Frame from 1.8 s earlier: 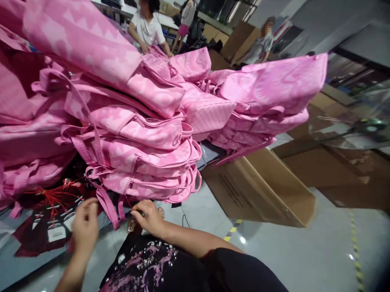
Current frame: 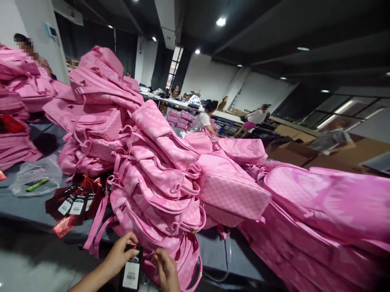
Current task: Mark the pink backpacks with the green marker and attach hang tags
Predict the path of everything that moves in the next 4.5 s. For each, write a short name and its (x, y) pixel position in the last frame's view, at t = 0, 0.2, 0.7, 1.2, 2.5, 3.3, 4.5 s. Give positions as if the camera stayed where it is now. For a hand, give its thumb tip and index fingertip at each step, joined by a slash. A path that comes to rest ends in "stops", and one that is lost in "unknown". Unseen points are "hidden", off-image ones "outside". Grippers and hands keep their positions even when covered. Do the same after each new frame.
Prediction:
black hang tag with barcode label: (132, 272) (128, 276) (142, 271) (142, 277) (142, 275) (137, 283) hidden
left hand: (136, 256)/(137, 250) (138, 253)/(140, 255) (147, 255)/(148, 255) (143, 264)/(142, 273) (142, 263)/(141, 272) (135, 271)/(135, 276) (139, 267)/(140, 278)
right hand: (157, 256)/(152, 259) (153, 261)/(147, 261) (151, 257)/(148, 262) (150, 268)/(145, 270) (149, 266)/(145, 271) (145, 274)/(140, 277) (146, 266)/(144, 273)

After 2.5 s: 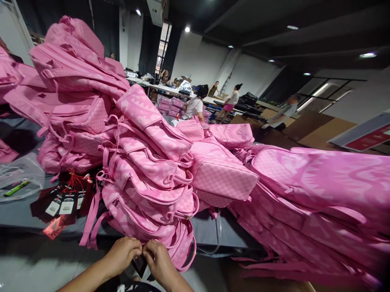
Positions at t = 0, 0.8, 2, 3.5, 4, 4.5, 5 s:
black hang tag with barcode label: (140, 264) (136, 271) hidden (146, 266) (147, 270) hidden hidden
left hand: (139, 253)/(138, 261) (133, 260)/(133, 265) (136, 257)/(138, 266) (141, 254)/(144, 257) (139, 256)/(141, 265) (139, 262)/(139, 267) (137, 265)/(140, 264)
right hand: (146, 254)/(142, 259) (143, 262)/(138, 265) (143, 255)/(142, 261) (145, 251)/(144, 259) (148, 256)/(146, 266) (150, 257)/(147, 267) (147, 260)/(146, 267)

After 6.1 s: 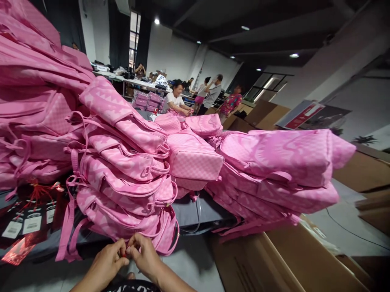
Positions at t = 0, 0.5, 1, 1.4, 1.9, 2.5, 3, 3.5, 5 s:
left hand: (123, 259)/(123, 258) (122, 258)/(124, 259) (122, 257)/(125, 258) (124, 256)/(127, 258) (48, 212)/(48, 213) (36, 192)/(33, 194) (36, 187)/(34, 189) unknown

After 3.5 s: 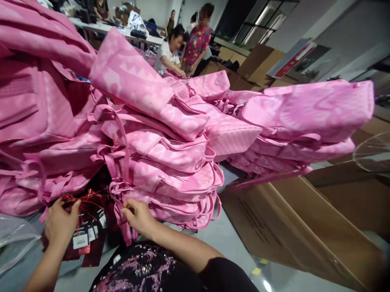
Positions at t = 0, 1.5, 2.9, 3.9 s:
right hand: (121, 211)/(121, 213) (239, 193)/(233, 196) (240, 200)/(236, 203) (217, 204)/(218, 208)

